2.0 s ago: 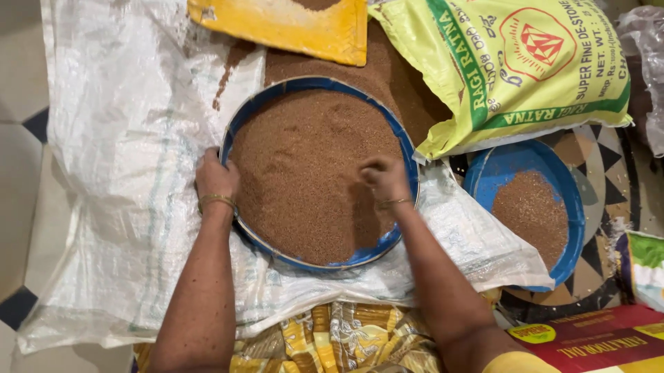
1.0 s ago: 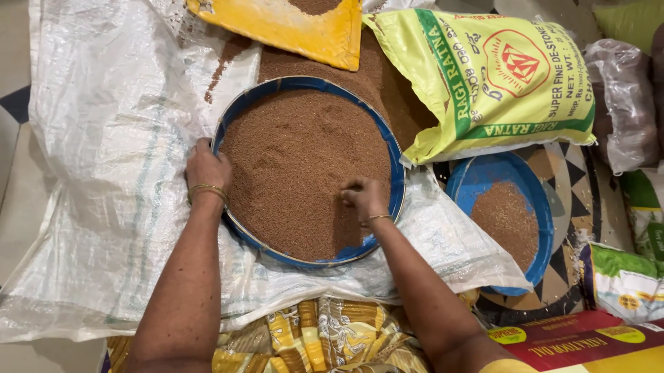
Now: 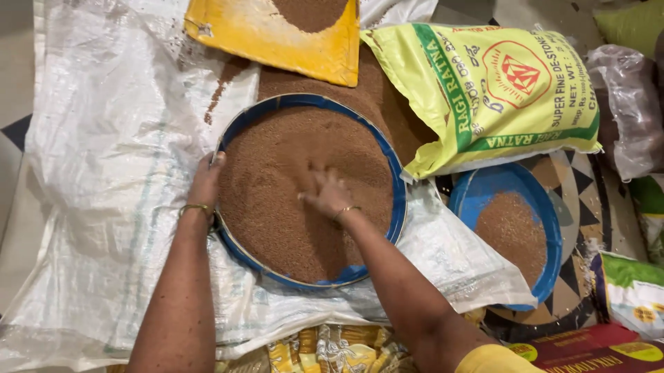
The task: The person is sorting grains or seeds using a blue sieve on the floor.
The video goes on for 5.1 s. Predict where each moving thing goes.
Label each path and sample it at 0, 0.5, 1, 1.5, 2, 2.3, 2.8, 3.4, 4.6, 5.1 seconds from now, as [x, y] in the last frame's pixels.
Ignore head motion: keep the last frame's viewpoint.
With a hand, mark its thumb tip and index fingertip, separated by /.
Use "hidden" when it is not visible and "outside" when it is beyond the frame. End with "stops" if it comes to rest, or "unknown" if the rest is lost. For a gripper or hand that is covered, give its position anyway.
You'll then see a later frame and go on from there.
round blue sieve: [309, 191] [312, 190] [314, 191] [314, 189] [311, 190] [315, 188] [321, 200] [320, 215] [341, 151] [304, 175]
left hand: [227, 156]/[217, 153] [217, 152]/[218, 152] [220, 154]/[220, 154] [222, 153]/[219, 154] [225, 154]/[221, 155] [223, 156]/[222, 155] [228, 159]/[231, 156] [220, 172]/[217, 191] [235, 86]/[225, 114] [218, 83]/[202, 116]
right hand: [301, 201]/[315, 174] [354, 164]/[372, 146] [258, 215]/[258, 182] [349, 192]/[351, 176] [281, 130]/[302, 118] [236, 190]/[241, 157] [346, 272]/[323, 255] [416, 187]/[407, 193] [416, 183]/[412, 184] [401, 202]/[390, 200]

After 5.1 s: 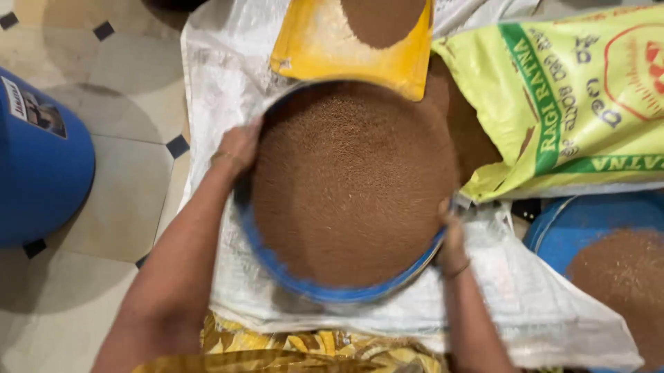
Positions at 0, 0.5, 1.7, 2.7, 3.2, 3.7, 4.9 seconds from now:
round blue sieve: [348, 190] [325, 230] [332, 191] [338, 250] [391, 228] [419, 184] [376, 225]
left hand: [258, 124]/[257, 150] [241, 166]/[240, 181] [237, 138]/[242, 151] [243, 180]/[245, 197] [255, 187]/[260, 184] [273, 158]/[275, 166] [238, 172]/[241, 186]
right hand: [470, 211]/[463, 207] [444, 223]/[438, 220] [450, 206]/[443, 202] [456, 232]/[443, 229] [500, 213]/[490, 204] [531, 181]/[515, 187] [485, 213]/[472, 219]

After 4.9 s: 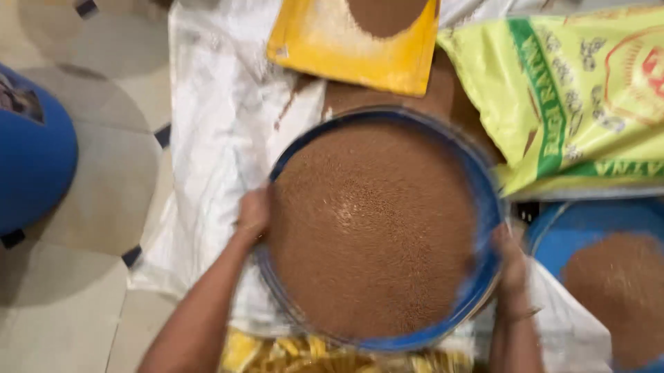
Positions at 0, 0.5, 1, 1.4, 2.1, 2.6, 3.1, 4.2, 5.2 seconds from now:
round blue sieve: [381, 228] [414, 189] [408, 175] [422, 201] [361, 218] [360, 208] stops
left hand: [251, 166]/[252, 180] [280, 155]/[280, 169] [288, 143]/[287, 156] [293, 168]/[293, 181] [272, 169]/[271, 180] [313, 153]/[316, 144] [378, 155]/[381, 147] [370, 210]/[367, 193] [245, 202]/[215, 191]
right hand: [487, 224]/[474, 230] [517, 205]/[515, 206] [509, 201]/[503, 207] [513, 216]/[506, 218] [451, 198]/[445, 202] [432, 156]/[433, 150] [397, 155]/[395, 148] [583, 264]/[597, 260] [392, 204]/[388, 201]

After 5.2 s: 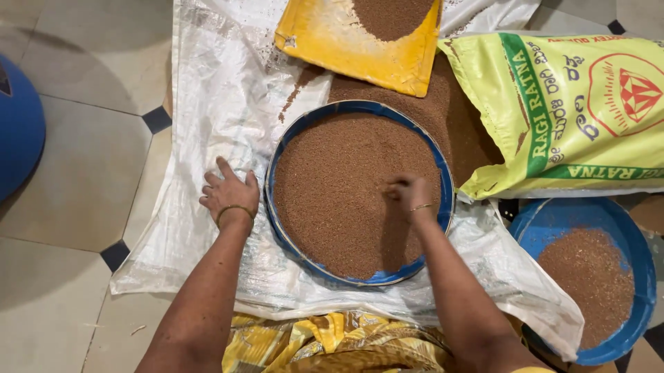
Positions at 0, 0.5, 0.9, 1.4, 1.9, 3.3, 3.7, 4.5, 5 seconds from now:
left hand: [250, 173]/[215, 159] [253, 173]/[219, 159] [256, 177]/[224, 160] [257, 176]/[222, 159] [256, 175]/[221, 158] [259, 165]/[224, 147] stops
right hand: [394, 185]/[390, 182] [549, 224]/[570, 215] [399, 210]/[397, 203] [396, 212]/[393, 208] [381, 228]/[379, 226] [358, 148]/[357, 145] [362, 110]/[357, 106] [351, 142]/[349, 140] [349, 170]/[346, 168]

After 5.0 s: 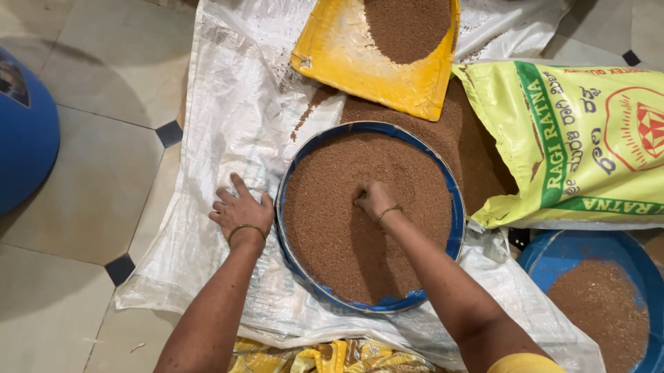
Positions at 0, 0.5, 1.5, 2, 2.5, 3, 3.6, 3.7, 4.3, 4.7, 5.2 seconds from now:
right hand: [357, 201]/[354, 198] [572, 238]/[587, 234] [349, 196]/[344, 196] [326, 165]/[323, 163] [325, 175]/[324, 175] [319, 190]/[316, 188] [478, 226]/[482, 214] [403, 231]/[397, 216] [337, 241]/[334, 237] [332, 245]/[327, 241] [455, 225]/[455, 220]

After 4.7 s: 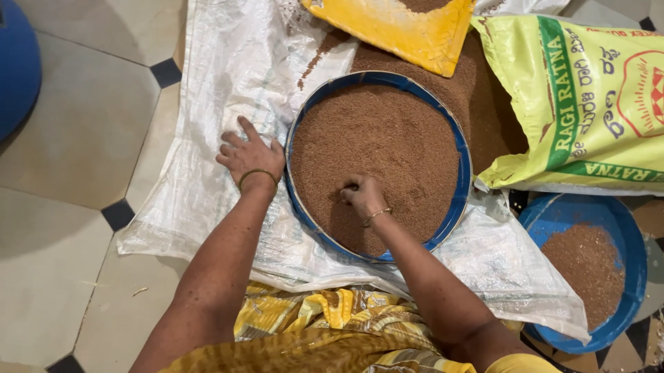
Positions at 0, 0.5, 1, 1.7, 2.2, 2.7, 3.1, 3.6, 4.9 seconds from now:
round blue sieve: [378, 167] [378, 167] [378, 167] [378, 167] [378, 167] [378, 167] [383, 216] [394, 219] [400, 176]
left hand: [273, 142]/[235, 118] [274, 140]/[238, 119] [379, 139]/[377, 121] [413, 52]/[409, 50] [377, 169]/[375, 168] [316, 95]/[301, 80] [290, 141]/[283, 152] [281, 122]/[278, 130] [414, 31]/[399, 29]
right hand: [340, 194]/[336, 190] [466, 183]/[466, 178] [436, 156]/[443, 145] [449, 63]/[451, 57] [407, 180]/[398, 177] [449, 163]/[460, 161] [473, 206]/[466, 210] [483, 216]/[468, 211] [457, 46]/[446, 48]

